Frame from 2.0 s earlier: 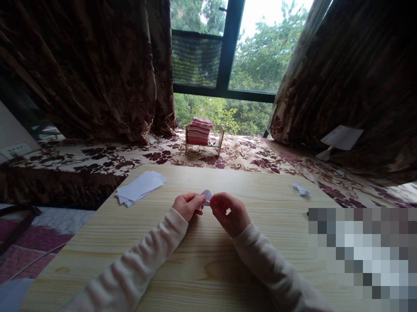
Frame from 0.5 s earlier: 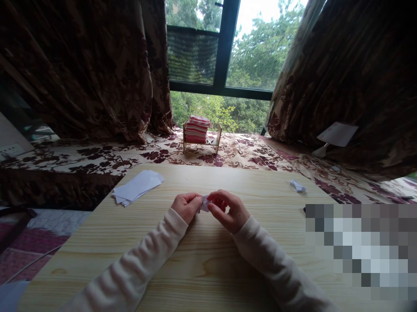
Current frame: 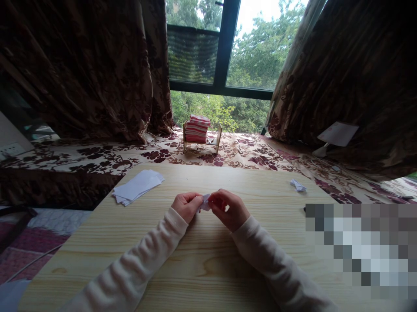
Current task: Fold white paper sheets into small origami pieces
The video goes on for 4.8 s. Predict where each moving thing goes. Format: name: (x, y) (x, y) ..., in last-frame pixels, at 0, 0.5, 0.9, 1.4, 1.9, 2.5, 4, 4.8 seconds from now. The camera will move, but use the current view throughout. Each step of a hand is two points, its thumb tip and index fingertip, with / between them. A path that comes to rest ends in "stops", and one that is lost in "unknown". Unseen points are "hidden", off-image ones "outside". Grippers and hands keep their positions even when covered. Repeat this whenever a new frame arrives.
small folded white origami piece: (205, 203) (206, 201) (206, 201) (212, 199) (211, 196) (218, 201) hidden (310, 186)
left hand: (204, 197)/(208, 203) (205, 196)/(208, 201) (206, 197)/(208, 202) (210, 196)/(211, 200) (208, 195)/(210, 196) (210, 205)/(220, 198) (211, 199)/(213, 195) (211, 200)/(213, 197)
right hand: (214, 205)/(209, 203) (215, 195)/(215, 197) (269, 200)/(265, 185) (317, 225)/(309, 211) (238, 198)/(233, 195) (227, 192)/(225, 205) unknown

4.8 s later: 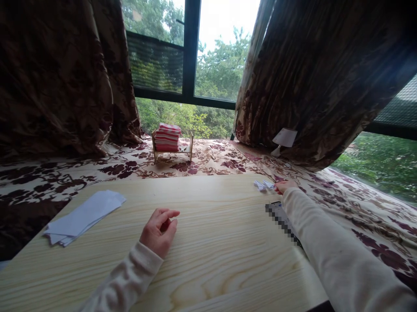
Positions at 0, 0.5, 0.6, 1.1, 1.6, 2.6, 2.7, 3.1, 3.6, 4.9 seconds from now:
white paper sheet: (87, 215) (87, 215) (87, 215) (87, 215) (87, 215) (87, 215) (89, 213) (96, 209) (60, 204) (165, 236)
left hand: (177, 219)/(180, 215) (177, 220)/(181, 215) (177, 220)/(181, 215) (77, 189)/(86, 185) (92, 215)/(90, 205) (102, 209)/(97, 205) unknown
right hand: (274, 182)/(274, 183) (267, 173)/(265, 174) (255, 172)/(253, 171) (169, 214)/(165, 212) (172, 214)/(164, 212) (172, 213)/(164, 211) (172, 213)/(164, 211) (171, 214)/(163, 213) (170, 212)/(165, 211) (177, 216)/(174, 212)

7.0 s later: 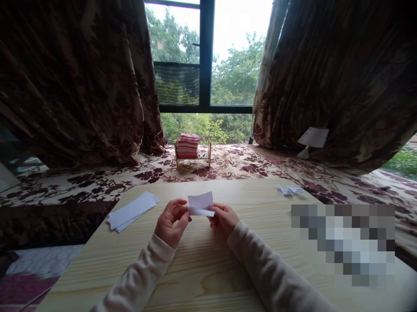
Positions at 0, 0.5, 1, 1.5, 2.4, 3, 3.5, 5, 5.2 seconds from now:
white paper sheet: (201, 205) (200, 207) (197, 207) (199, 215) (199, 217) (198, 219) (199, 219) (206, 225) (206, 225)
left hand: (192, 213)/(186, 204) (194, 213)/(189, 207) (191, 212)/(189, 213) (193, 214)/(190, 212) (192, 214)/(188, 215) (191, 214)/(186, 215) (192, 213)/(186, 204) (198, 218)/(194, 211) (199, 219)/(197, 217)
right hand: (208, 207)/(208, 213) (206, 211)/(207, 216) (211, 201)/(208, 201) (206, 208)/(205, 209) (206, 209)/(209, 211) (205, 209)/(207, 210) (205, 209)/(204, 207) (204, 211)/(203, 213) (203, 212)/(203, 214)

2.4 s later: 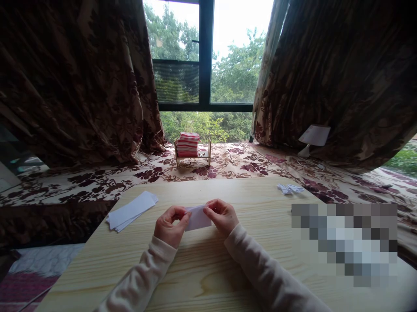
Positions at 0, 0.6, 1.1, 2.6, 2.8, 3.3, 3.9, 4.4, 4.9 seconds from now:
white paper sheet: (198, 218) (196, 219) (198, 219) (205, 225) (205, 226) (203, 230) stops
left hand: (191, 215)/(186, 216) (189, 215)/(185, 216) (190, 213)/(185, 204) (197, 219)/(193, 212) (198, 220)/(196, 217) (196, 218)/(194, 217) stops
right hand: (205, 209)/(207, 211) (204, 209)/(206, 211) (204, 210)/(203, 207) (202, 212)/(202, 214) (202, 212)/(201, 214) (200, 216)/(198, 217) (199, 217)/(197, 217) (202, 217)/(201, 214) (201, 217)/(199, 213)

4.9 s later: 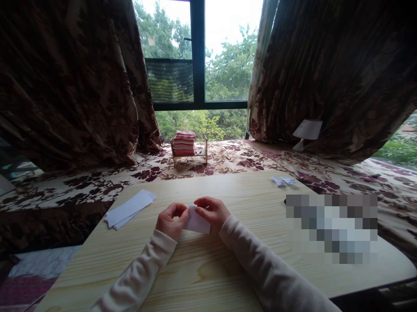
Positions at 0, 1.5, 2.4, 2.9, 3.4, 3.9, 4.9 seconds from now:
white paper sheet: (197, 220) (197, 217) (196, 190) (198, 195) (175, 189) (210, 188) (196, 194)
left hand: (190, 210)/(187, 211) (194, 217)/(193, 220) (191, 199)/(188, 211) (192, 202)/(190, 213) (171, 197)/(174, 201) (175, 198)/(178, 202) (191, 203)/(191, 207)
right hand: (196, 210)/(194, 206) (195, 205)/(196, 207) (194, 199)/(196, 200) (194, 204)/(198, 206) (215, 191)/(213, 196) (207, 197)/(211, 205) (203, 201)/(205, 207)

